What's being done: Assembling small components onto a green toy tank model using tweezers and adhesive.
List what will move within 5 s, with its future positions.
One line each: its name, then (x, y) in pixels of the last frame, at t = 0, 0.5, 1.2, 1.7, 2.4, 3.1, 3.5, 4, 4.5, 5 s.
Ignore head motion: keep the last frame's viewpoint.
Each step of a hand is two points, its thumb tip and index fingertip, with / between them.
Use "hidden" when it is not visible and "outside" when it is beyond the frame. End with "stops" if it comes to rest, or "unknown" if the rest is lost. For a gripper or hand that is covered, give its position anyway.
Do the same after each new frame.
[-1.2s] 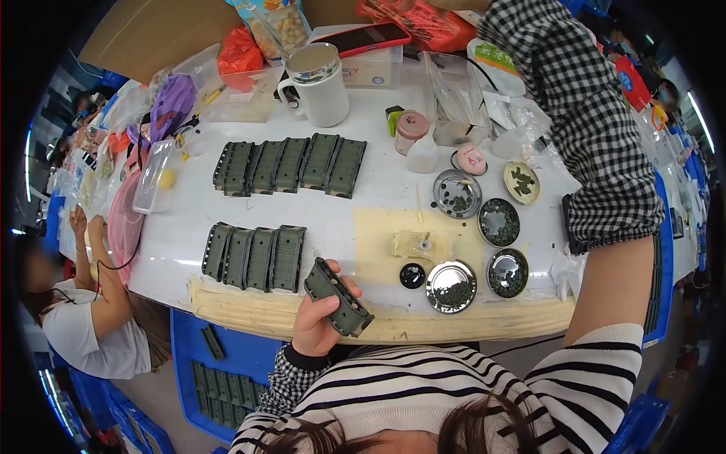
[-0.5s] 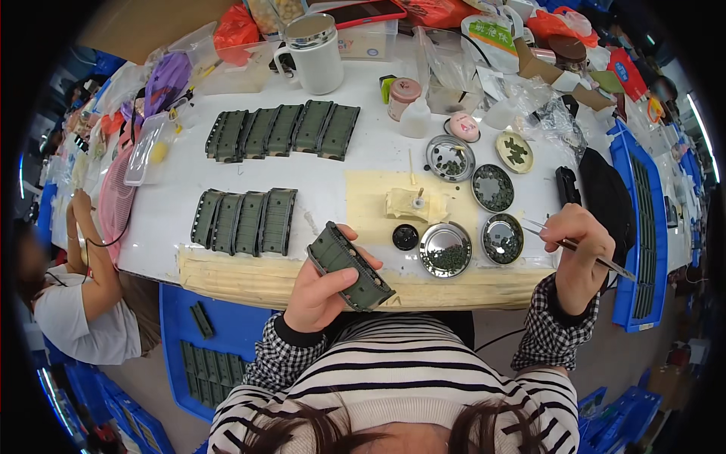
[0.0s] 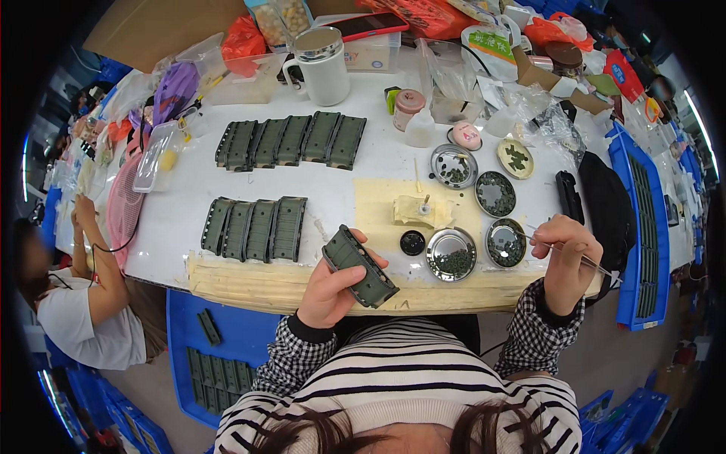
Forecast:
green toy tank hull: (360, 268) (359, 269) (373, 265) (384, 271) (406, 266) (383, 268) (407, 276) (361, 261) (365, 263) (374, 268)
metal tweezers: (574, 253) (538, 256) (487, 260) (491, 257) (468, 284) (481, 280) (443, 301) (484, 266) (527, 115) hidden
left hand: (358, 271)/(360, 236) (357, 270)/(359, 240) (380, 263)/(365, 218) (386, 266)/(395, 263) (397, 257)/(407, 265) (380, 256)/(388, 267) (405, 270)/(407, 280) (367, 259)/(366, 225) (361, 264)/(340, 209) (280, 54)/(265, 37)
right hand: (578, 244)/(537, 234) (502, 239)/(494, 241) (460, 262)/(463, 253) (460, 260)/(462, 251) (421, 288)/(422, 263) (436, 276)/(436, 257) (419, 283)/(424, 276) (468, 254)/(469, 245) (484, 93)/(486, 88) (371, 42)/(353, 11)

